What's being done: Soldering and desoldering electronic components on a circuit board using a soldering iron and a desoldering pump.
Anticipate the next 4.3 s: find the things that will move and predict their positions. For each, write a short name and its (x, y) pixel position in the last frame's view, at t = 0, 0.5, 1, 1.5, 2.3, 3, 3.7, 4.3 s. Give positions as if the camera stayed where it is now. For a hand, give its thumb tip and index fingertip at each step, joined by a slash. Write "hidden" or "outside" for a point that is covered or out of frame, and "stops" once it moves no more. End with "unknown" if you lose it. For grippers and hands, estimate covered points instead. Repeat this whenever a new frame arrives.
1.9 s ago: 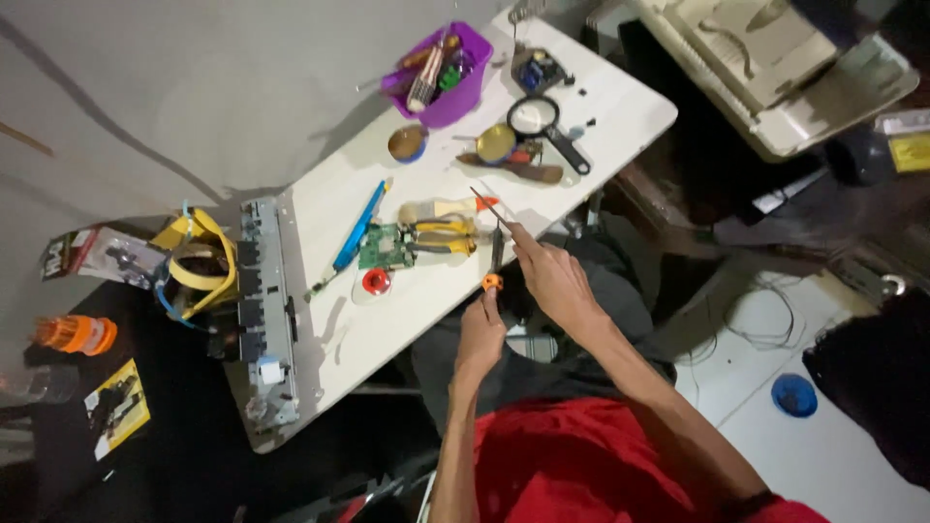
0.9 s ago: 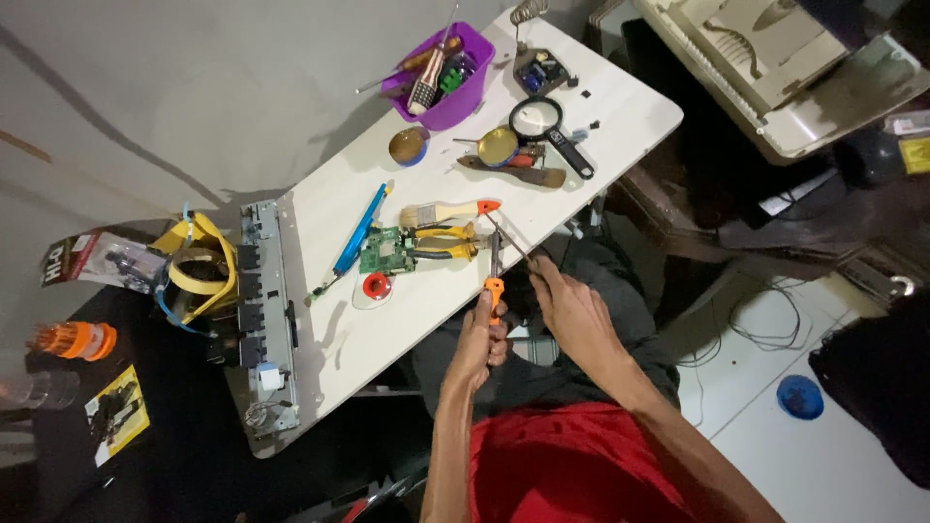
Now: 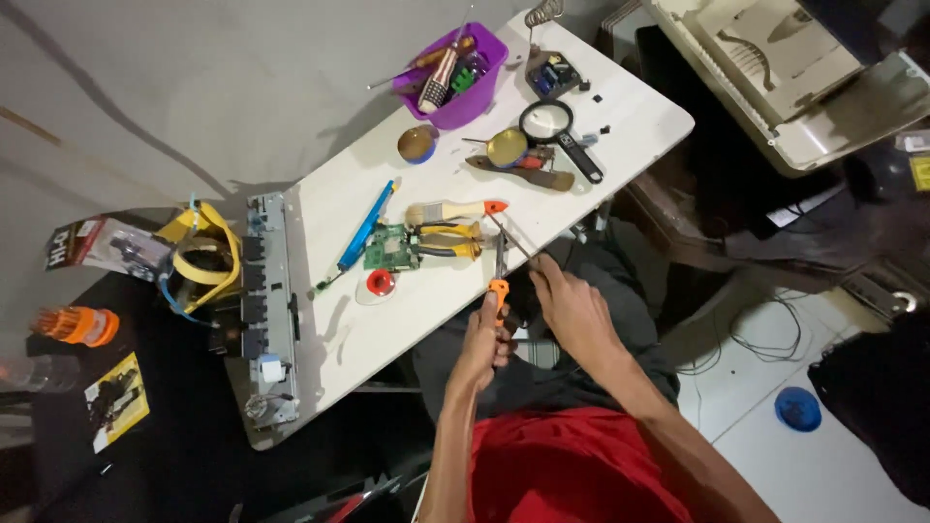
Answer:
orange soldering iron: (498, 288) (499, 287) (500, 288) (500, 288) (499, 289) (510, 308) (530, 313) (535, 313)
metal file with brown handle: (529, 259) (529, 258) (526, 251) (522, 247) (537, 235) (568, 271) (592, 281) (595, 280)
left hand: (494, 291)/(509, 318) (493, 290)/(506, 317) (494, 292)/(508, 319) (494, 292)/(507, 318) (492, 292)/(505, 319) (501, 310)/(517, 339) (523, 318)/(536, 346) (529, 319)/(546, 343)
right hand: (534, 282)/(536, 265) (534, 279)/(533, 262) (527, 269)/(528, 253) (527, 267)/(527, 247) (538, 254)/(540, 243) (564, 297)/(560, 312) (583, 309)/(581, 328) (591, 305)/(592, 326)

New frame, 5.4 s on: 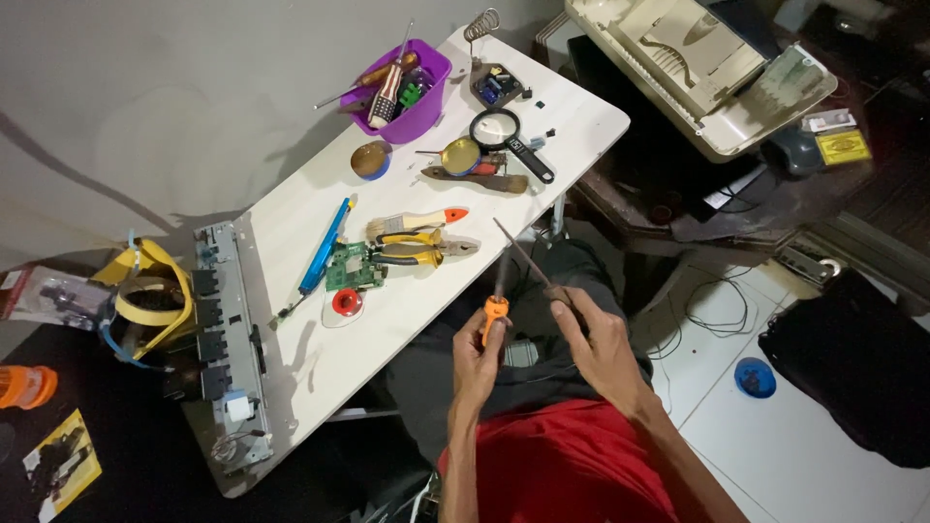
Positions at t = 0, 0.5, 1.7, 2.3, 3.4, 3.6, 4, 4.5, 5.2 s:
orange soldering iron: (496, 308) (494, 307) (464, 296) stops
metal file with brown handle: (545, 280) (550, 277) (516, 263) (499, 261) (496, 263) (492, 258) (488, 259) (499, 250) (492, 250)
left hand: (499, 316)/(509, 326) (496, 320)/(508, 331) (467, 303)/(483, 314) (463, 305)/(477, 322) stops
right hand: (557, 306)/(548, 305) (560, 301)/(554, 302) (531, 290)/(525, 263) (513, 289)/(504, 260) (508, 286)/(500, 254) (507, 281)/(498, 250) (498, 279)/(490, 244) (506, 271)/(511, 254) (499, 266)/(507, 255)

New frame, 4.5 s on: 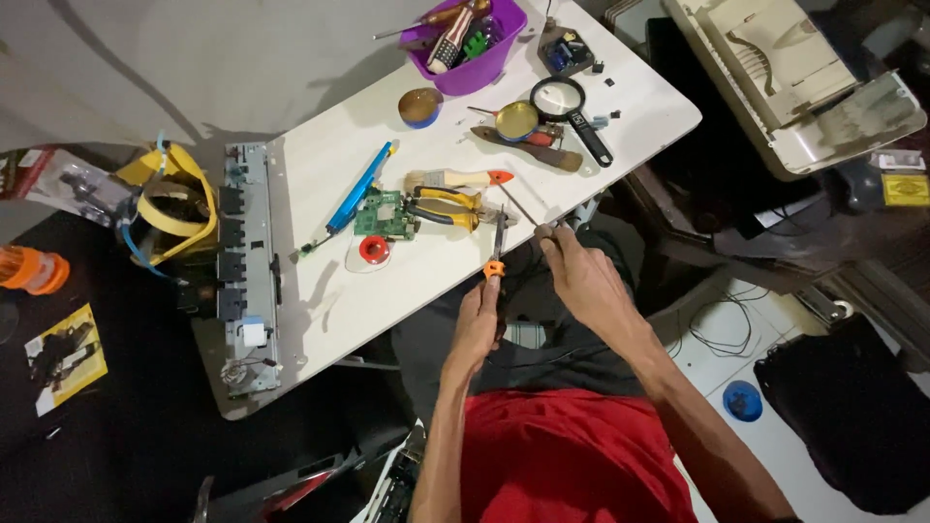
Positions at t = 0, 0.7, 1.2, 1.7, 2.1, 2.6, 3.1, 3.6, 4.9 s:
right hand: (545, 251)/(550, 235) (539, 244)/(546, 235) (536, 249)/(543, 239) (535, 244)/(544, 236) (536, 245)/(543, 237) (533, 245)/(540, 234) (538, 248)/(539, 226) stops

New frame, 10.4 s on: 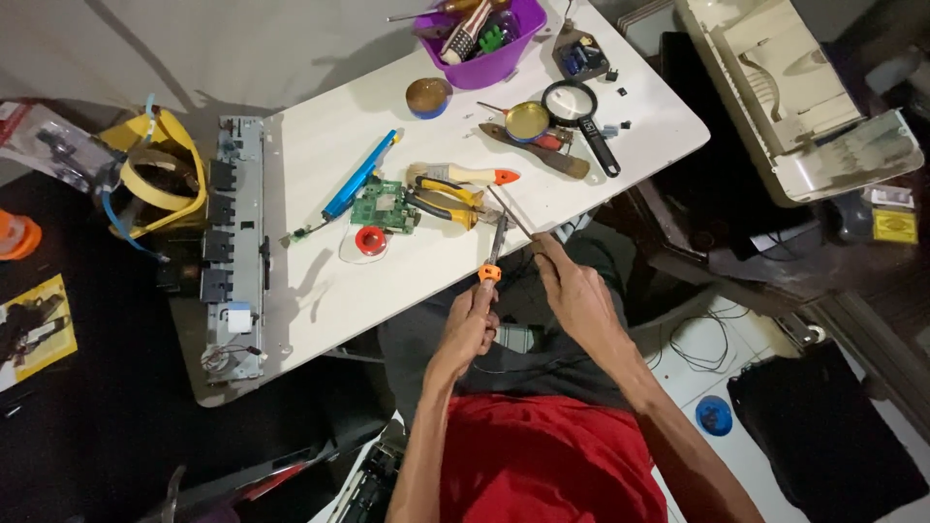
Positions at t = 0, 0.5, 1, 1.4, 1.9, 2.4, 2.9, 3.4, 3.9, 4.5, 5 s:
orange soldering iron: (490, 273) (489, 274) (487, 275) (487, 274) (486, 271) (497, 265) (504, 262) (527, 255) (544, 269) (622, 189) (608, 204)
metal file with brown handle: (533, 240) (528, 238) (522, 234) (526, 231) (644, 170) (647, 98) (627, 115) (620, 109) stops
left hand: (486, 283)/(496, 304) (485, 280)/(496, 302) (486, 280)/(495, 303) (487, 279)/(496, 302) (485, 276)/(496, 300) (489, 281)/(514, 285) (497, 283)/(516, 268) (522, 276)/(528, 252) (552, 286)/(553, 265) outside/(588, 506) unknown
right hand: (543, 266)/(540, 230) (534, 261)/(531, 229) (529, 258)/(527, 223) (535, 257)/(533, 225) (645, 196)/(646, 185) (650, 111)/(655, 129) (626, 122)/(641, 105) (546, 319)/(512, 316) (576, 285)/(556, 281) (648, 210)/(643, 218) (649, 219)/(629, 224)

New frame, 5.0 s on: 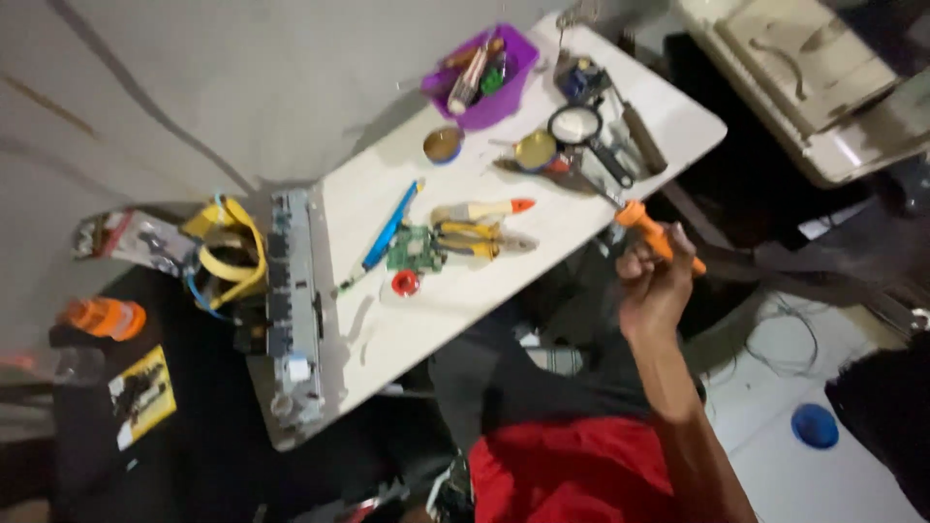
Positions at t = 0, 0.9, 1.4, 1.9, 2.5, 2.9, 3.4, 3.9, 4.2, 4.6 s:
orange soldering iron: (632, 215) (629, 235) (636, 227) (640, 236) (600, 247) (598, 247) (634, 246) (659, 248) (659, 250) (664, 254)
round tin of brown flux: (442, 144) (448, 144) (460, 157) (532, 224) (531, 227) (532, 228) (520, 224) (514, 222) (513, 220) (504, 214)
right hand: (676, 225)/(658, 232) (669, 249)/(657, 248) (654, 243)/(657, 236) (665, 243)/(667, 240) (614, 254)/(627, 252) (612, 254)/(625, 252) (667, 247)/(660, 252) (698, 248)/(683, 253) (700, 248)/(686, 254) (701, 250)/(694, 261)

